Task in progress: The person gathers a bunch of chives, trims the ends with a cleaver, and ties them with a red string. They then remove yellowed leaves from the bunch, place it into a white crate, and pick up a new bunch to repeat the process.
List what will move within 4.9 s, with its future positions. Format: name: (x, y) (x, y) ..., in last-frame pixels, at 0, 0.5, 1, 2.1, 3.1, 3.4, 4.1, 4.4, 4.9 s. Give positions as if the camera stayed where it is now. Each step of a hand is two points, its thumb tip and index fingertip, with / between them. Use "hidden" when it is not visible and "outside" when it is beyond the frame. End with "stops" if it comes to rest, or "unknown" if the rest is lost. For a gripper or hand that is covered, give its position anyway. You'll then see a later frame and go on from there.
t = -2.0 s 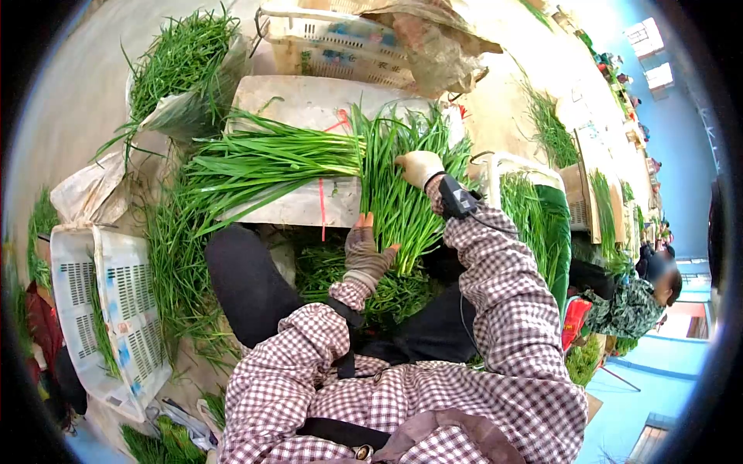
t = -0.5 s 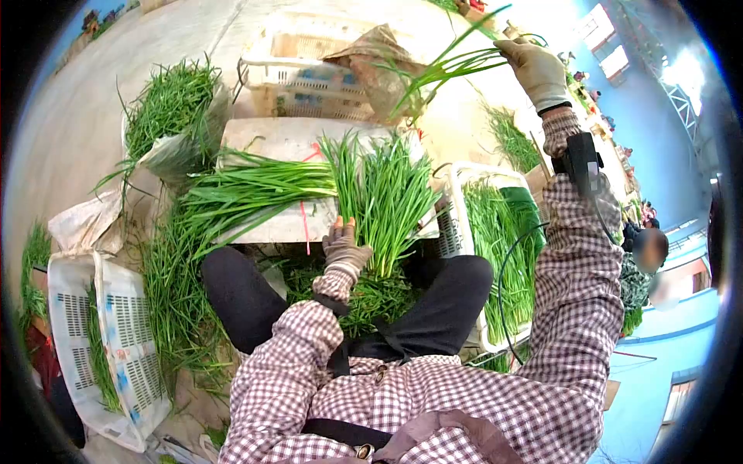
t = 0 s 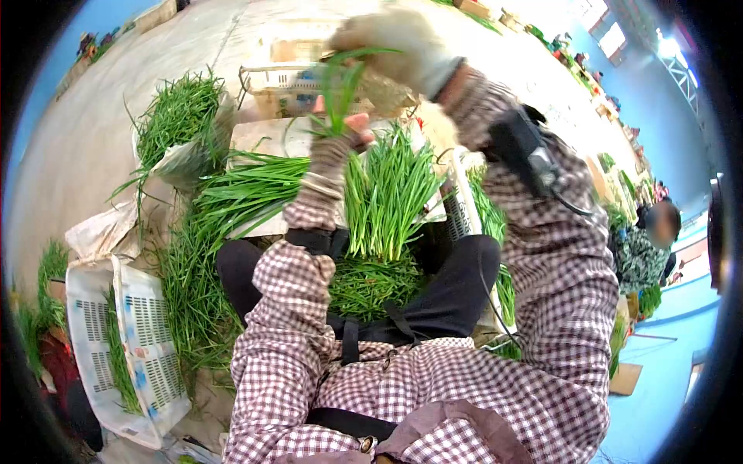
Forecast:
large bunch of green chives: (385, 197) (385, 197) (385, 197) (390, 188) (382, 193) (379, 195) (386, 197) (386, 189) (402, 169)
few long chive leaves: hidden hidden hidden (433, 143) (276, 110) (101, 119) hidden hidden hidden
left hand: (365, 123)/(342, 107) (161, 291)/(144, 303) (369, 232)/(346, 204) (398, 238)/(381, 201) unknown
right hand: (364, 49)/(343, 40) (442, 125)/(443, 118) (417, 132)/(422, 135) (432, 109)/(427, 113) unknown

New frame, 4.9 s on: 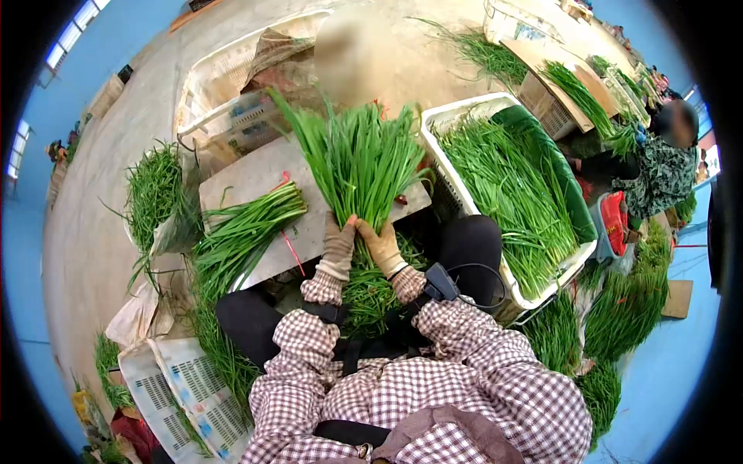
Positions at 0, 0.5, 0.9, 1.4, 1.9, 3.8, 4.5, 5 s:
large bunch of green chives: (360, 168) (348, 194) (346, 199) (344, 216) (346, 200) (351, 199) (346, 206) (352, 217)
thin chive stalk: hidden hidden hidden hidden hidden (395, 128) (290, 85) (159, 264)
left hand: (354, 212)/(337, 200) (353, 248)/(358, 250) (368, 266)/(369, 252) (375, 269)/(372, 253) (370, 269)/(370, 259) (369, 271)/(371, 267) (366, 262)/(371, 262) (373, 258)/(376, 252)
right hand: (356, 219)/(364, 206) (359, 244)/(369, 256) (379, 253)/(377, 248) (274, 163)/(278, 157) (321, 82)/(320, 83) (385, 88)/(391, 91) unknown

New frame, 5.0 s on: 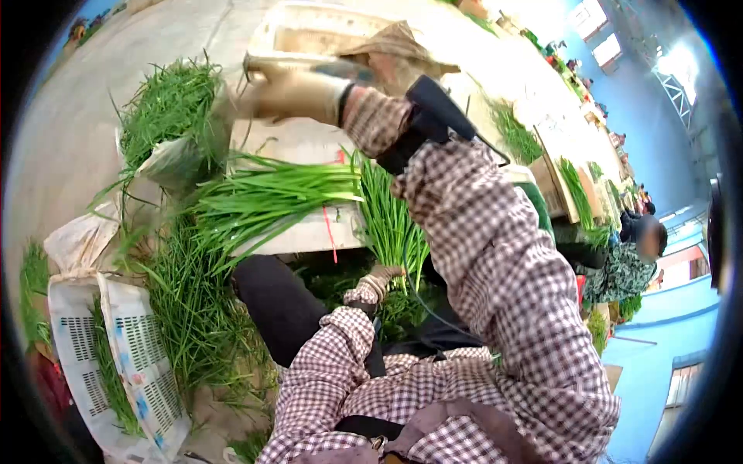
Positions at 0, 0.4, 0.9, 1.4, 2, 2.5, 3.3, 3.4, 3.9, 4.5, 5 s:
large bunch of green chives: (392, 223) (404, 213) (408, 201) (427, 203) (427, 207) (439, 206) (438, 157) (446, 149) (428, 179) (454, 147) (427, 219)
left hand: (405, 266)/(401, 262) (405, 266)/(404, 268) (417, 279)/(403, 267) (318, 215)/(311, 212) (277, 207)/(274, 208) (286, 230)/(288, 230) (448, 232)/(438, 201) (455, 225)/(444, 192) (432, 216)/(423, 185) (456, 204)/(426, 159) (430, 213)/(431, 215)
right hand: (271, 94)/(274, 76) (427, 252)/(419, 257) (403, 253)/(398, 245) (427, 245)/(414, 245) (431, 243)/(415, 242) (438, 243)/(422, 243) (414, 243)/(434, 200) (424, 230)/(436, 193) (419, 197)/(413, 186) (411, 204)/(412, 182) (440, 245)/(408, 245)

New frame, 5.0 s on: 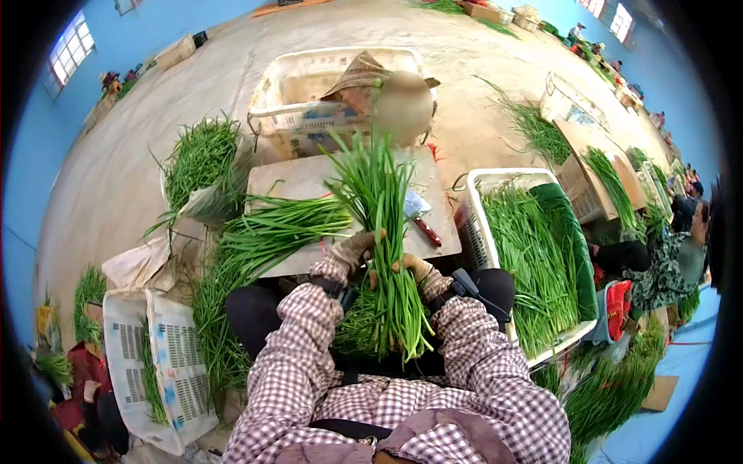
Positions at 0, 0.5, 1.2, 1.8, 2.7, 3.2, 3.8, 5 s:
large bunch of green chives: (385, 238) (393, 216) (392, 205) (388, 205) (409, 188) (341, 160) (233, 139) (280, 186)
left hand: (380, 232)/(397, 233) (396, 203)/(404, 208) (404, 206)/(395, 191) (389, 189)/(395, 191) (419, 191)/(430, 190) (328, 115)/(336, 124) (174, 84)/(180, 91) (225, 109)/(234, 113)
right hand: (397, 262)/(372, 264) (410, 225)/(409, 221) (398, 154)/(398, 161) (411, 163)/(402, 169) (441, 185)/(432, 184) (477, 273)/(462, 281) (391, 311)/(386, 286) (379, 235)/(388, 203)

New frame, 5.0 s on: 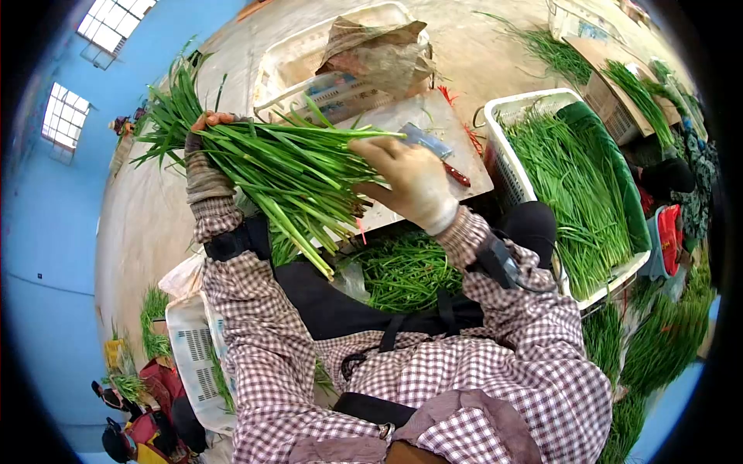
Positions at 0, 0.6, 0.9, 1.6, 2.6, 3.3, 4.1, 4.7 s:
large bunch of green chives: (267, 160) (259, 177) (267, 178) (262, 219) (235, 212) (255, 174) (270, 190) (261, 191)
left hand: (199, 115)/(207, 115) (183, 140)/(189, 140) (187, 145)/(188, 145) (210, 211)/(217, 196) (177, 213)/(178, 204) (196, 149)/(205, 148) (210, 184)/(218, 177) (204, 200)/(212, 192)
right hand: (364, 179)/(361, 145) (385, 215)/(390, 163) (358, 188)/(351, 179) (363, 232)/(309, 215) (323, 241)/(297, 191) (374, 259)/(362, 223) (336, 199)/(329, 187) (320, 201)/(326, 191)

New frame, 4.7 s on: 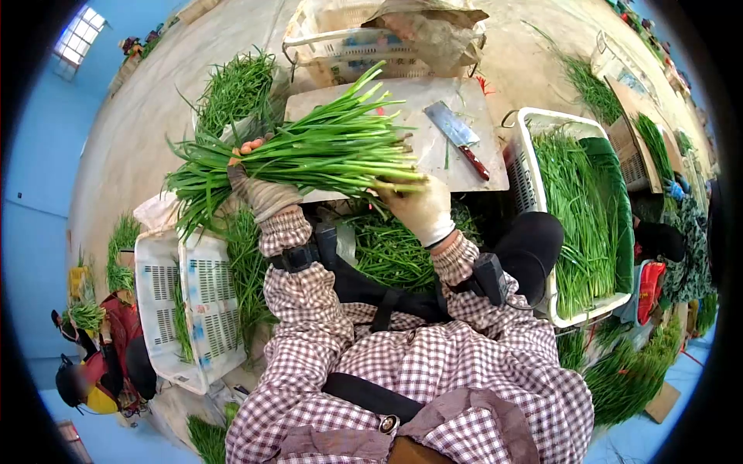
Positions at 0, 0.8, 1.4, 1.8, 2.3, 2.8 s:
left hand: (231, 156)/(242, 148) (231, 144)/(240, 146) (244, 144)/(253, 144) (250, 135)/(262, 136) (233, 142)/(243, 145) (253, 124)/(262, 123)
right hand: (375, 185)/(381, 174) (401, 180)/(394, 155) (424, 233)/(424, 226) (380, 199)/(367, 188) (428, 221)/(415, 212) (423, 239)/(421, 234)

